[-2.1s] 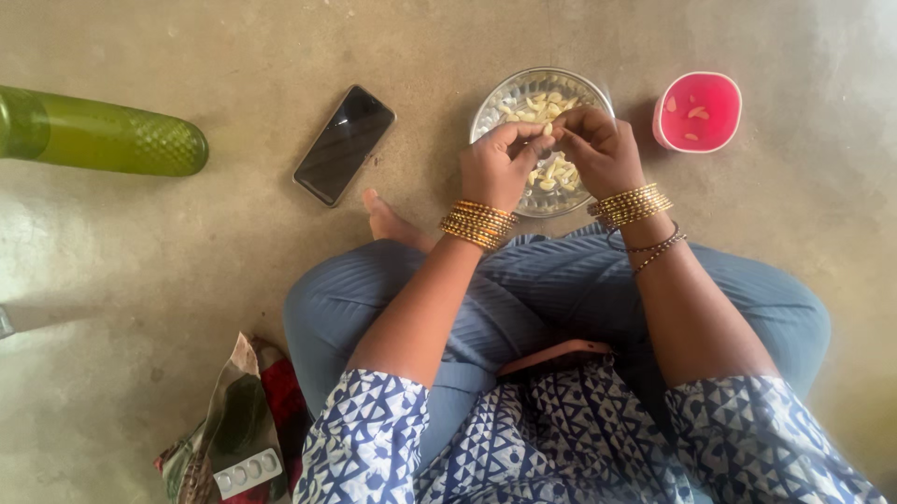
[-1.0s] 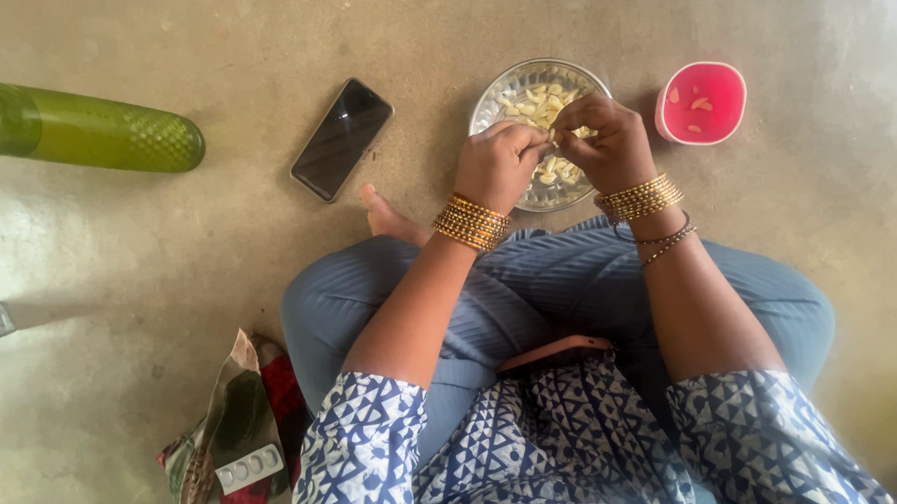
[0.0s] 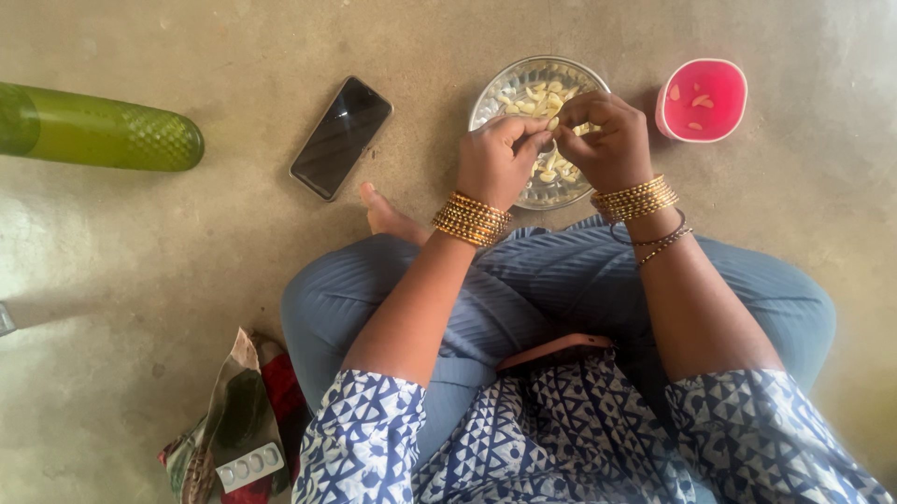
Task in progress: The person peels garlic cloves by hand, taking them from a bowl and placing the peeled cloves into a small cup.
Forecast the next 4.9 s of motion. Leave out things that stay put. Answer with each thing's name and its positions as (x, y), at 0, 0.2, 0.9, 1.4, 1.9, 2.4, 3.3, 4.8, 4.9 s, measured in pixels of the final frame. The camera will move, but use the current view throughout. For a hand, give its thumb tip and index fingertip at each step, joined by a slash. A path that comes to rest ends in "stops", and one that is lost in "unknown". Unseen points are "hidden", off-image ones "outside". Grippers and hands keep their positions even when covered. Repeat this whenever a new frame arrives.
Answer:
left hand: (549, 133)/(543, 124) (546, 134)/(541, 127) (549, 136)/(542, 130) (556, 135)/(558, 130) (549, 130)/(556, 130) (532, 123)/(542, 116) (530, 123)/(530, 122) (544, 127)/(540, 115) (544, 125)/(542, 113)
right hand: (560, 129)/(564, 125) (558, 130)/(562, 126) (560, 130)/(563, 127) (571, 128)/(577, 125) (575, 126)/(572, 129) (565, 124)/(567, 127) (560, 118)/(563, 103) (560, 113)/(555, 119) (558, 113)/(554, 118)

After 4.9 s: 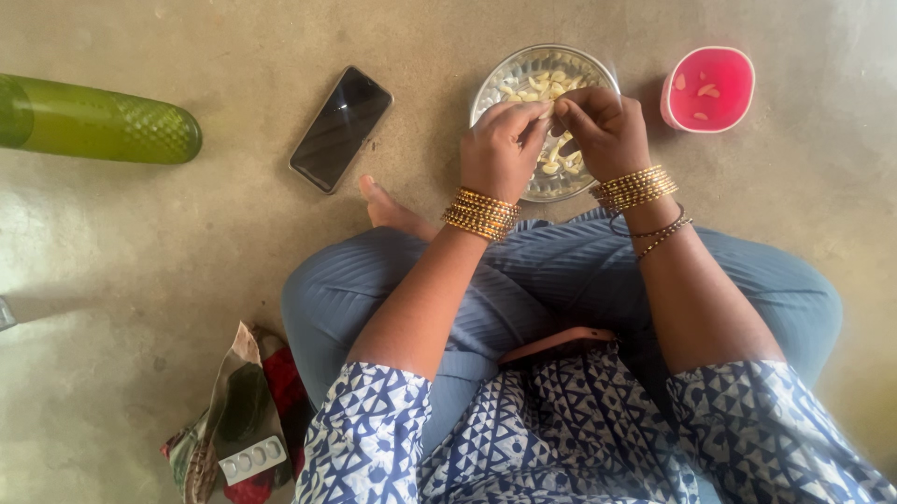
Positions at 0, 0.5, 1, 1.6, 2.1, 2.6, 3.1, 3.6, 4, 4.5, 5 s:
left hand: (546, 117)/(544, 104) (548, 121)/(548, 113) (553, 119)/(547, 109) (547, 123)/(546, 112) (556, 125)/(563, 92) (544, 132)/(558, 100) (544, 133)/(565, 99) (557, 124)/(552, 85) (559, 126)/(560, 91) (560, 125)/(553, 89) (540, 123)/(545, 94)
right hand: (560, 105)/(556, 110) (565, 107)/(566, 113) (570, 108)/(567, 111) (569, 109)/(568, 113) (567, 105)/(561, 112) (561, 115)/(562, 116) (567, 112)/(564, 119) (571, 106)/(568, 112) (568, 105)/(563, 109) (569, 107)/(588, 103) (552, 119)/(555, 116)

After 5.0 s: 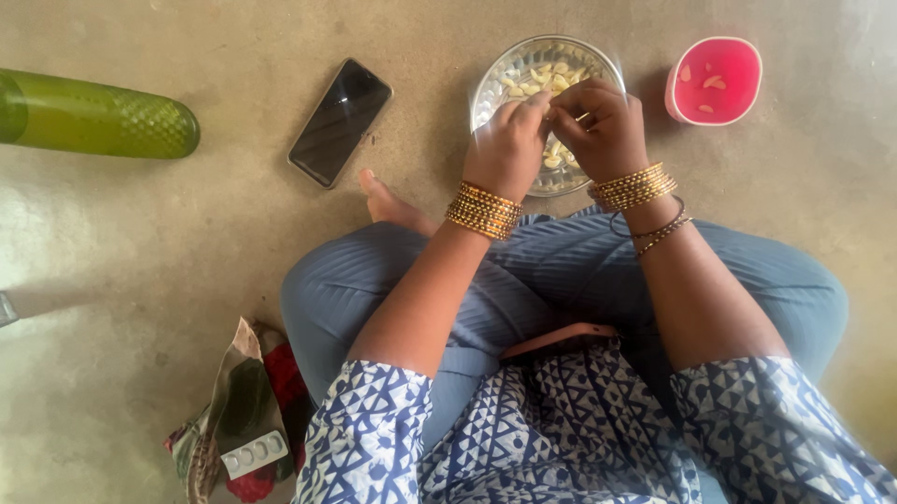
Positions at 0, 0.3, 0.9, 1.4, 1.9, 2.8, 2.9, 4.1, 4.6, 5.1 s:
pale garlic clove: (549, 104) (548, 106) (547, 107) (551, 100) (553, 103) (551, 103) (551, 103) (555, 104) (557, 98) (529, 85)
left hand: (542, 115)/(547, 85) (545, 114)/(549, 92) (545, 107)/(546, 99) (553, 101)/(552, 84) (548, 107)/(550, 93) (545, 108)/(547, 97) (546, 107)/(545, 99) (549, 110)/(549, 102) (544, 103)/(551, 93) (520, 88)/(525, 80)
right hand: (554, 111)/(557, 108) (554, 108)/(557, 107) (553, 108)/(559, 109) (563, 103)/(568, 105) (560, 109)/(567, 112) (559, 110)/(569, 115) (559, 110)/(568, 115) (564, 107)/(571, 112) (581, 85)/(584, 90) (598, 87)/(586, 89)

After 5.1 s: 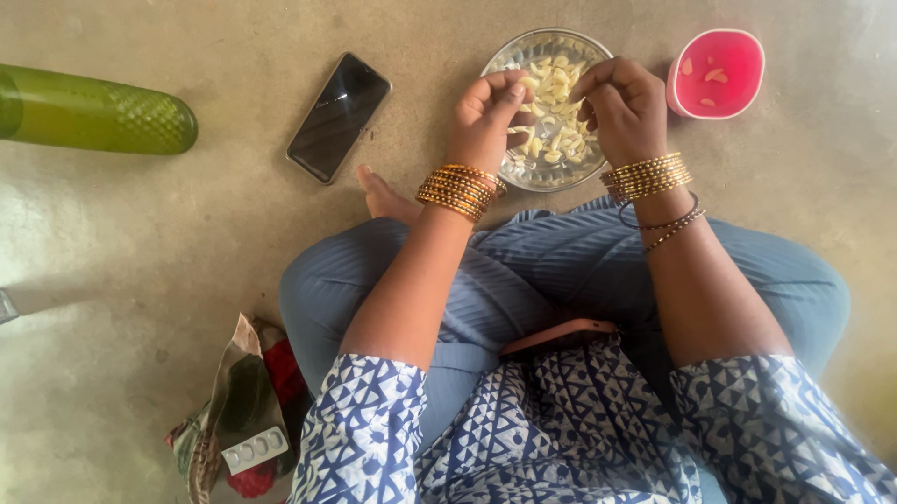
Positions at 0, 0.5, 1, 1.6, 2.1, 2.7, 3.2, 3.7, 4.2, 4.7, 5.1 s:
pale garlic clove: (528, 84) (543, 99) hidden hidden hidden hidden hidden hidden hidden hidden hidden
left hand: (519, 87)/(525, 79) (544, 97)/(542, 108) (535, 98)/(540, 104) (535, 98)/(538, 103) (535, 100)/(541, 105) (535, 107)/(534, 109) (547, 105)/(544, 97) (541, 98)/(537, 87) (552, 105)/(542, 91) (553, 98)/(546, 97) (553, 102)/(545, 103)
right hand: (598, 85)/(586, 87) (554, 105)/(556, 94) (731, 43)/(741, 40) (589, 99)/(595, 84) (553, 151)/(554, 124) (574, 98)/(564, 92) (572, 93)/(573, 82) (590, 77)/(575, 82) (566, 92)/(572, 83) (571, 88)/(564, 87) (573, 100)/(569, 92)

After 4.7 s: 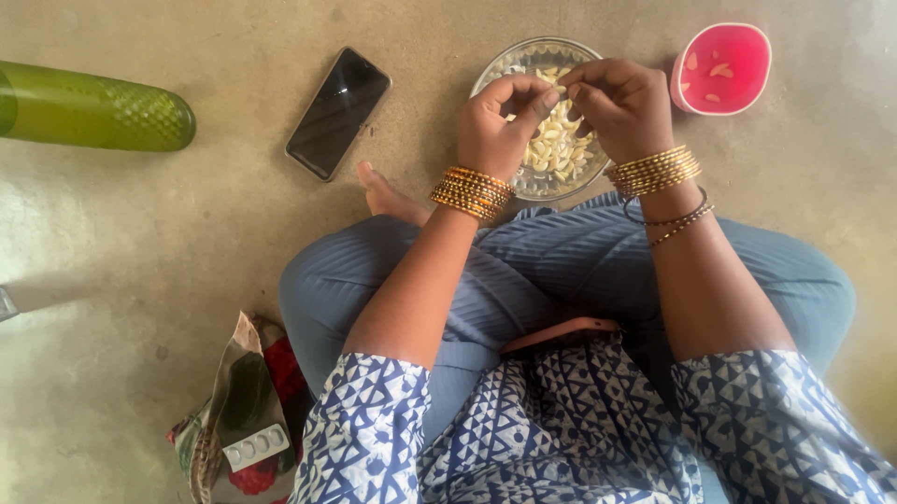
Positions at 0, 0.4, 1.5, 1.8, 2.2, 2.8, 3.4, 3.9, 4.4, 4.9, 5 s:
pale garlic clove: (561, 91) (558, 97) (568, 103) (565, 96) (535, 92) (529, 94) (519, 107) (706, 123) outside stops
left hand: (556, 94)/(548, 93) (556, 98)/(548, 99) (554, 103)/(559, 107) (549, 93)/(557, 103) (530, 87)/(531, 93) (530, 88)/(531, 93) (533, 108)/(533, 107) (544, 98)/(537, 116) (543, 107)/(534, 110) (527, 143)/(521, 149) (519, 171)/(514, 177)
right hand: (574, 84)/(567, 83) (576, 96)/(572, 88) (584, 95)/(578, 100) (590, 91)/(582, 95) (590, 78)/(597, 77) (597, 83)/(585, 85) (542, 117)/(545, 87) (719, 65)/(733, 77) (567, 133)/(561, 136) (554, 155)/(550, 155) (549, 182)/(544, 178)

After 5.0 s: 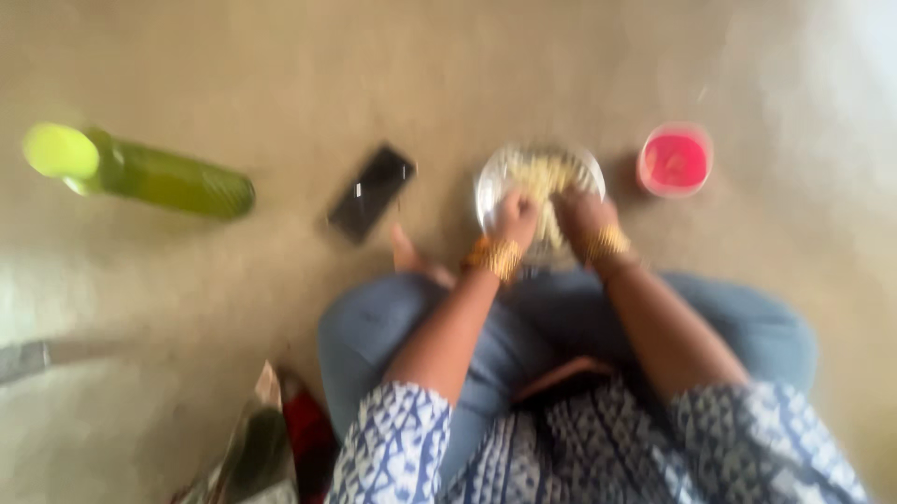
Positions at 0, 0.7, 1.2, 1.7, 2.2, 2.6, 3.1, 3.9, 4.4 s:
pale garlic clove: hidden hidden (561, 206) (565, 194) (577, 171) (580, 165) (581, 166) (581, 163) (588, 169)
left hand: (534, 197)/(530, 202) (529, 223)/(526, 215) (547, 237)/(535, 218) (564, 193)/(562, 185) (576, 165)/(572, 161) (575, 167)/(570, 162) (576, 166)/(574, 162) (578, 161)/(574, 158) (587, 168)/(582, 165)
right hand: (562, 207)/(558, 204) (550, 210)/(549, 207) (567, 210)/(564, 200) (572, 197)/(567, 189) (588, 169)/(580, 172) (589, 171)/(596, 171) (585, 177)/(597, 175) (585, 175)/(590, 171) (591, 175)/(602, 177)

